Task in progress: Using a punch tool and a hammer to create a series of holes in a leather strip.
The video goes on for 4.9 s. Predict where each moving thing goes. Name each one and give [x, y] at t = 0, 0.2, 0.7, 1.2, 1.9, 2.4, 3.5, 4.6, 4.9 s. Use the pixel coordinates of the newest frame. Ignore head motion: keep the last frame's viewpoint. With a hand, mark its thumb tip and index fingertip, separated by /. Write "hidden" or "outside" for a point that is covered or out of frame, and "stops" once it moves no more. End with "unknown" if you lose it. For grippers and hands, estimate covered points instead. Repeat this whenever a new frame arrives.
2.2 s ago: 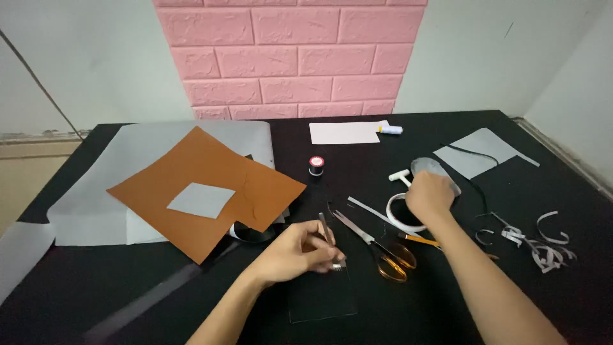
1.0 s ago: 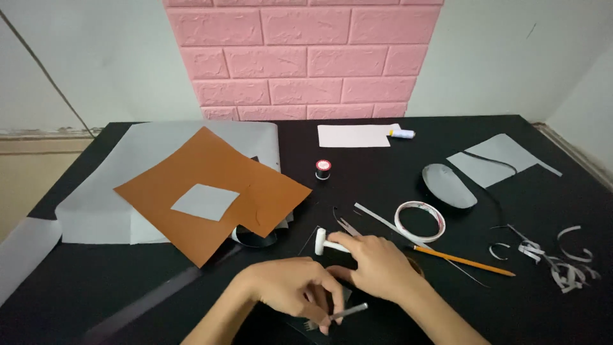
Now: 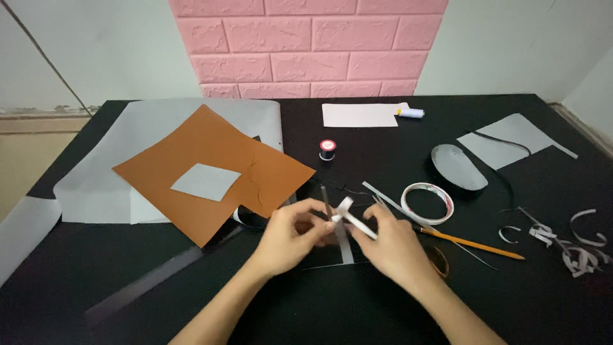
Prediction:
small white hammer: [354, 221] [367, 204] [360, 216] [364, 209] [395, 190] [415, 198] [428, 193] [385, 215] [389, 209]
metal pronged punch: [329, 211] [336, 229] [336, 230] [305, 238] [284, 258] [268, 272] stops
black leather piece with gray strip: [343, 240] [342, 236] [342, 236] [342, 236] [343, 251] [343, 237] [355, 216] [340, 196] [336, 199]
left hand: [335, 226]/[332, 220] [339, 240]/[338, 232] [338, 241]/[339, 233] [304, 251]/[312, 219] [323, 247]/[316, 227] [332, 228]/[332, 212] [331, 219]/[326, 225] [330, 210]/[305, 230] [337, 217]/[322, 221]
right hand: [349, 232]/[361, 225] [366, 219]/[369, 211] [358, 239]/[359, 218] [364, 223]/[368, 211] [377, 196]/[388, 211] [387, 213]/[395, 207] [398, 193]/[407, 191] [347, 223]/[376, 182] [353, 223]/[373, 183]

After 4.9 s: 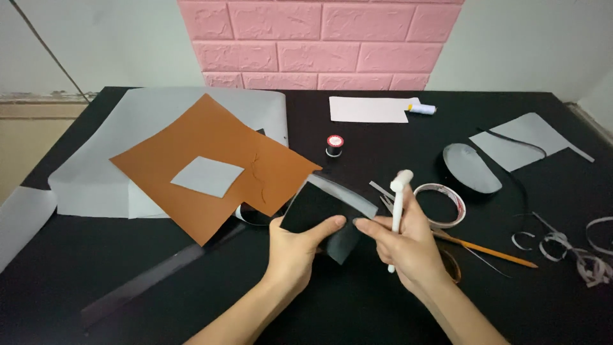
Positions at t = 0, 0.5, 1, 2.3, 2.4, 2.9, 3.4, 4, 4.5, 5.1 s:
small white hammer: [397, 211] [409, 214] [418, 210] [406, 209] [406, 209] [411, 210] [391, 212] [343, 192] [345, 193] [338, 205]
black leather piece with gray strip: [342, 198] [344, 198] [355, 201] [355, 201] [355, 200] [358, 200] [335, 230] stops
left hand: [343, 218]/[327, 221] [337, 212]/[332, 212] [326, 210]/[329, 184] [326, 211]/[330, 199] [325, 209]/[331, 197] [321, 212]/[327, 204] [311, 230]/[307, 225] [353, 266]/[364, 255] [338, 286]/[365, 263] [266, 258]/[259, 270]
right hand: [359, 224]/[382, 182] [363, 220]/[378, 216] [372, 224]/[392, 200] [364, 218]/[400, 222] [369, 216]/[410, 228] [380, 214]/[396, 229] [376, 227]/[377, 220] [342, 198]/[350, 192] [347, 199]/[355, 197] [339, 213]/[342, 197]

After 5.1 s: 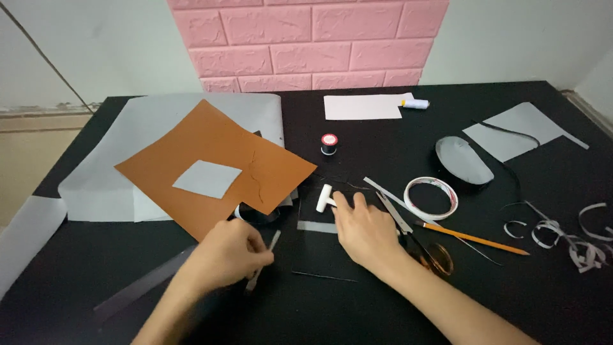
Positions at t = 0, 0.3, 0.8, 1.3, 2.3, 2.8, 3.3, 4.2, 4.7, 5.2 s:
small white hammer: [334, 203] [353, 205] [349, 218] [352, 219] [354, 220] [353, 219] [354, 217] [362, 213] [370, 208] [379, 199]
metal pronged punch: [263, 260] [315, 221] [311, 246] [326, 219] [322, 225] [321, 225] [323, 233] [319, 252] stops
black leather piece with gray strip: [329, 228] [332, 233] [335, 243] [337, 238] [332, 237] stops
left hand: [265, 256]/[259, 268] [319, 214]/[322, 226] [320, 246]/[319, 253] [334, 234]/[326, 224] [336, 238]/[333, 228] [334, 237]/[331, 228] [337, 252]/[336, 243] [337, 253]/[331, 246] [336, 254]/[330, 249] [335, 256]/[329, 251]
right hand: [335, 211]/[338, 195] [352, 213]/[351, 199] [345, 233]/[340, 210] [347, 234]/[350, 209] [352, 232]/[351, 207] [351, 233]/[351, 207] [352, 232]/[348, 208] [381, 228]/[359, 201] [392, 228]/[371, 199] [398, 219]/[381, 194]

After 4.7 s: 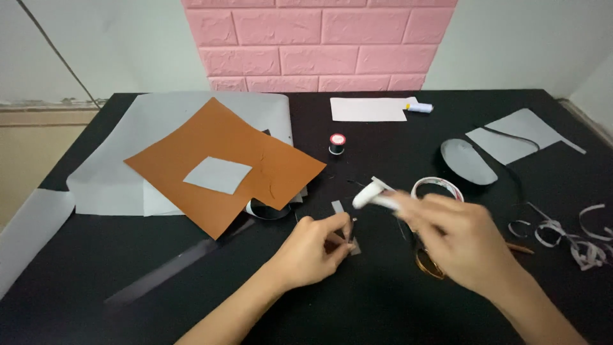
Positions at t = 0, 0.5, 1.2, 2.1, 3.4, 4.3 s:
small white hammer: [385, 201] [395, 192] [382, 198] [386, 178] [348, 196] [347, 199]
metal pronged punch: [351, 233] [350, 233] [351, 233] [349, 231] [339, 233] [340, 225]
left hand: [349, 248]/[344, 242] [347, 249]/[342, 244] [351, 248]/[344, 244] [352, 246]/[345, 241] [346, 249]/[342, 242] [343, 233]/[341, 231]
right hand: [407, 221]/[386, 192] [413, 212]/[397, 187] [407, 216]/[384, 191] [399, 194]/[387, 177] [343, 231]/[339, 213] [345, 235]/[347, 223]

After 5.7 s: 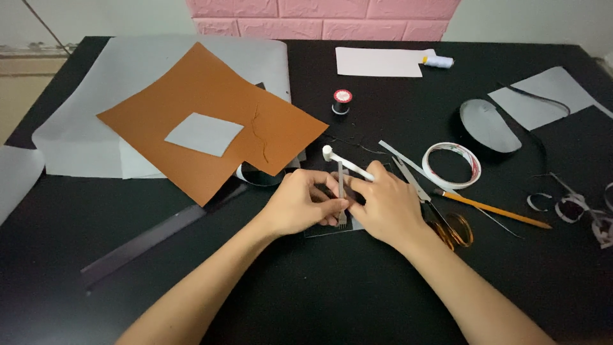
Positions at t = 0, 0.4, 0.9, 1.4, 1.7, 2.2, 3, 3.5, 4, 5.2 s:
small white hammer: [351, 166] [350, 166] [350, 166] [380, 162] [386, 182] [392, 176] [377, 158] [344, 171] stops
metal pronged punch: [341, 193] [342, 193] [346, 204] [349, 210] [350, 212] [349, 212] [348, 214] [348, 211] [349, 211] [334, 198]
left hand: [344, 207]/[341, 203] [343, 206]/[341, 203] [348, 216]/[345, 210] [346, 226]/[341, 220] [347, 227]/[337, 225] [349, 228]/[332, 227] [344, 228]/[342, 225] [344, 227]/[338, 223] [343, 227]/[336, 223] [337, 210]/[332, 211]
right hand: [346, 204]/[346, 189] [343, 204]/[345, 184] [343, 206]/[354, 198] [383, 172]/[375, 162] [412, 200]/[392, 181] [422, 194]/[402, 178] [396, 170]/[381, 159] [352, 208]/[351, 174] [355, 206]/[353, 178] [343, 202]/[353, 173]

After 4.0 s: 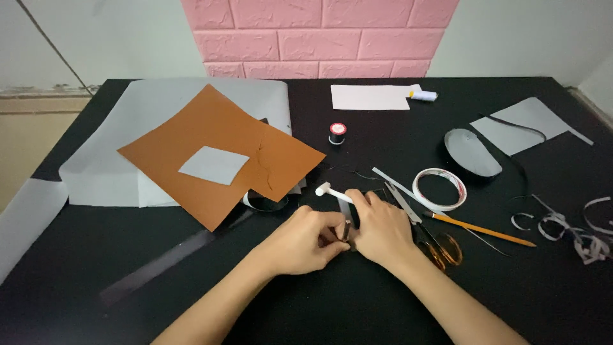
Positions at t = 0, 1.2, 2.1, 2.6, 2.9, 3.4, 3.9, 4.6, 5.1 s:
small white hammer: [341, 196] [341, 196] [341, 196] [342, 197] [343, 196] [362, 211] [358, 211] [367, 212] [365, 207]
metal pronged punch: [346, 231] [332, 219] [332, 218] [339, 221] [341, 227] [339, 221] [339, 226] [341, 235] [340, 237]
left hand: [341, 246]/[335, 242] [336, 230]/[331, 232] [336, 229]/[332, 230] [341, 238]/[335, 237] [338, 245]/[332, 246] [338, 240]/[333, 239] [335, 242]/[337, 242] [340, 245]/[319, 254] [339, 246]/[323, 255]
right hand: [352, 227]/[350, 201] [341, 223]/[349, 196] [343, 222]/[349, 195] [349, 226]/[349, 197] [348, 222]/[348, 197] [359, 224]/[357, 207] [355, 239]/[357, 210] [387, 227]/[366, 207] [388, 223]/[367, 204]

